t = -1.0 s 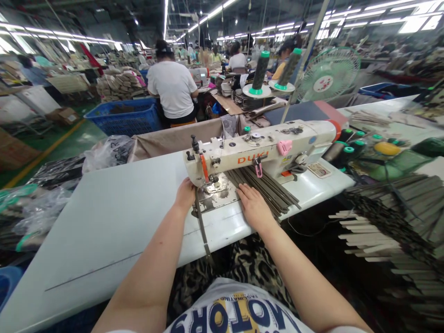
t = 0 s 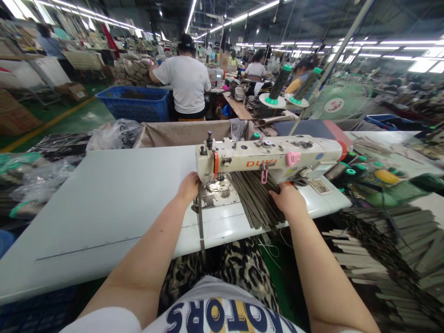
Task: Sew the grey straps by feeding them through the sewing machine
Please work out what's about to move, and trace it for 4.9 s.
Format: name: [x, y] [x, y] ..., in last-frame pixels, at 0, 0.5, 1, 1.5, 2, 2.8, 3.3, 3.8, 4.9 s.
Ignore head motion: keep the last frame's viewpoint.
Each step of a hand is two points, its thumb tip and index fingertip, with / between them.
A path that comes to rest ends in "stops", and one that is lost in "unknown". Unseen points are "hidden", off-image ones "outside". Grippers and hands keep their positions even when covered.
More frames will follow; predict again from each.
bunch of grey straps: [264, 199] [262, 202] [262, 208] [243, 221] [242, 229] [238, 229] stops
right hand: [272, 190]/[276, 191] [270, 193]/[270, 193] [259, 221]/[260, 216] [238, 241]/[235, 241] [232, 247]/[232, 248] [223, 246]/[225, 260] [221, 244]/[223, 258] [220, 242]/[221, 257] [220, 242]/[222, 250]

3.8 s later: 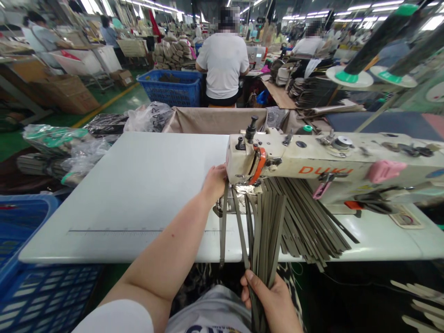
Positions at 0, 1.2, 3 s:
bunch of grey straps: [267, 242] [267, 247] [269, 256]
right hand: [245, 265]/[243, 281] [245, 266]/[245, 272] [253, 280]/[257, 290]

